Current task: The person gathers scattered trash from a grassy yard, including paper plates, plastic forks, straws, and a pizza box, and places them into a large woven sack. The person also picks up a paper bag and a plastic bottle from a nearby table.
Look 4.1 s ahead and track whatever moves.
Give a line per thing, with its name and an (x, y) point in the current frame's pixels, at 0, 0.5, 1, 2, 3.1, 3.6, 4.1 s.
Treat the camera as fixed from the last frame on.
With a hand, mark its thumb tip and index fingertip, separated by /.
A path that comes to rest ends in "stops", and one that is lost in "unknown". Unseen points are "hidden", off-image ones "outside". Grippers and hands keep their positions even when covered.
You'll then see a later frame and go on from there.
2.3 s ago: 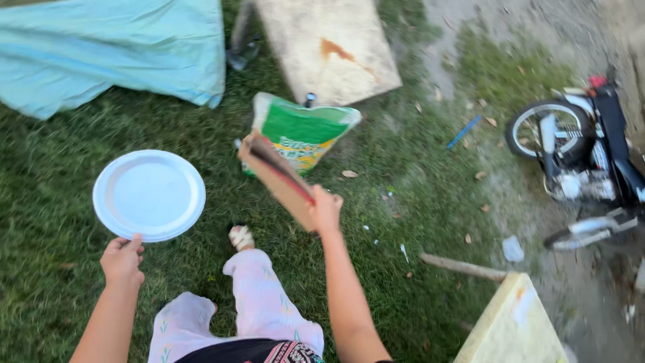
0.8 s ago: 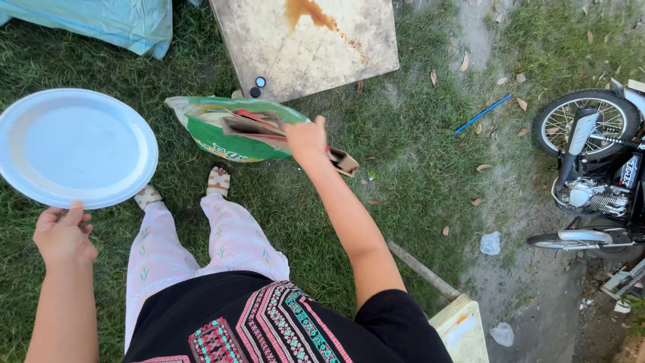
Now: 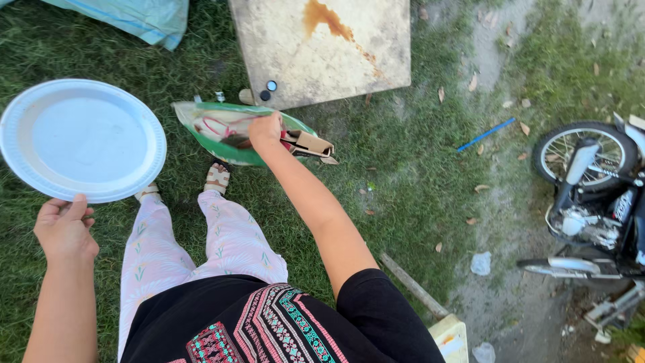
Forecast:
white paper plate: (83, 140) (104, 138) (259, 132) (268, 148) hidden hidden hidden
folded brown and red cardboard: (286, 142) (250, 146) (266, 125) (266, 125) hidden hidden hidden
green woven sack: (240, 135) (240, 135) (249, 127) (250, 128) (224, 248) outside hidden
left hand: (82, 194)/(72, 194) (93, 192)/(86, 189) (216, 143)/(222, 139) (238, 146)/(237, 147) (185, 260)/(208, 252) outside outside
right hand: (259, 131)/(261, 131) (255, 141)/(250, 133) (308, 158)/(310, 147) (296, 201)/(299, 191) outside outside outside

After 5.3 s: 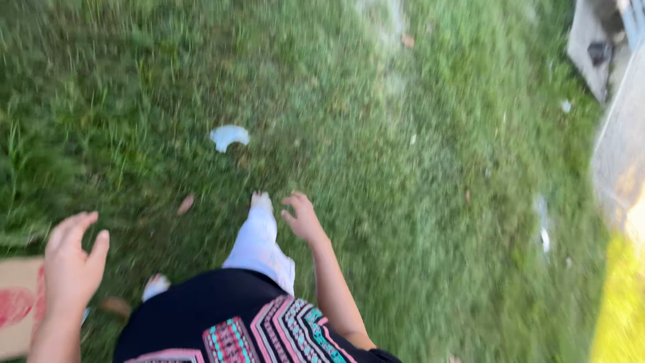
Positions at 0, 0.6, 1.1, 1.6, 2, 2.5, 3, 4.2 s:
white crumpled tissue scrap: (230, 136) (230, 136) (230, 136) (230, 136) (223, 135) (190, 137) (78, 159) outside
left hand: (102, 235)/(90, 223) (224, 160)/(212, 149) (213, 164)/(206, 158) (208, 163)/(203, 159) (186, 176)/(180, 174) (157, 211)/(146, 210) (106, 329)/(93, 336) outside
right hand: (282, 214)/(284, 201) (303, 131)/(299, 124) (267, 147)/(265, 145) (248, 148)/(244, 142) (231, 139)/(232, 129) (204, 151)/(193, 141) (95, 161)/(76, 154) outside

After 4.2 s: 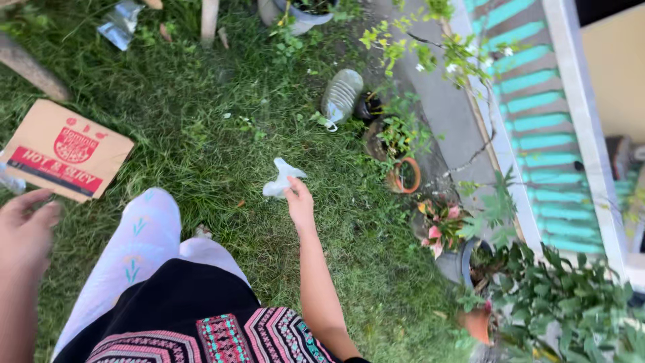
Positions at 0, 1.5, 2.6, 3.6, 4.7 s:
white crumpled tissue scrap: (282, 178) (173, 27) (123, 23) (158, 37) (153, 46)
silvery blue plastic wrapper: (120, 25) (120, 25) (120, 25) (146, 17) (139, 32)
left hand: (54, 208)/(47, 197) (142, 59)/(134, 57) (130, 64)/(123, 60) (164, 50)/(145, 31) (155, 55)/(147, 52)
right hand: (286, 191)/(289, 179) (193, 24)/(191, 14) (132, 25)/(133, 25) (162, 39)/(157, 32) outside

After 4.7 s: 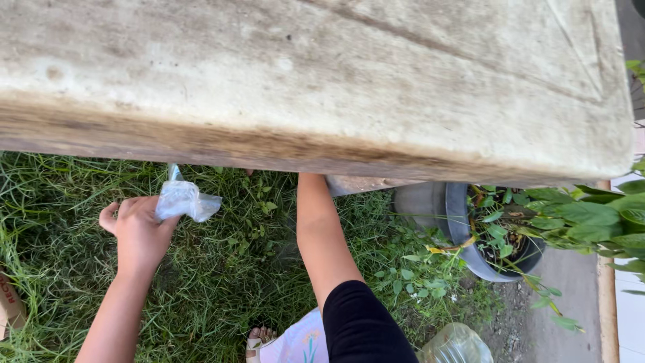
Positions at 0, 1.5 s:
white crumpled tissue scrap: (186, 202) (4, 312)
silvery blue plastic wrapper: (175, 174) (31, 353)
left hand: (179, 215)/(168, 204) outside
right hand: (301, 121)/(301, 128) (55, 260)/(36, 245)

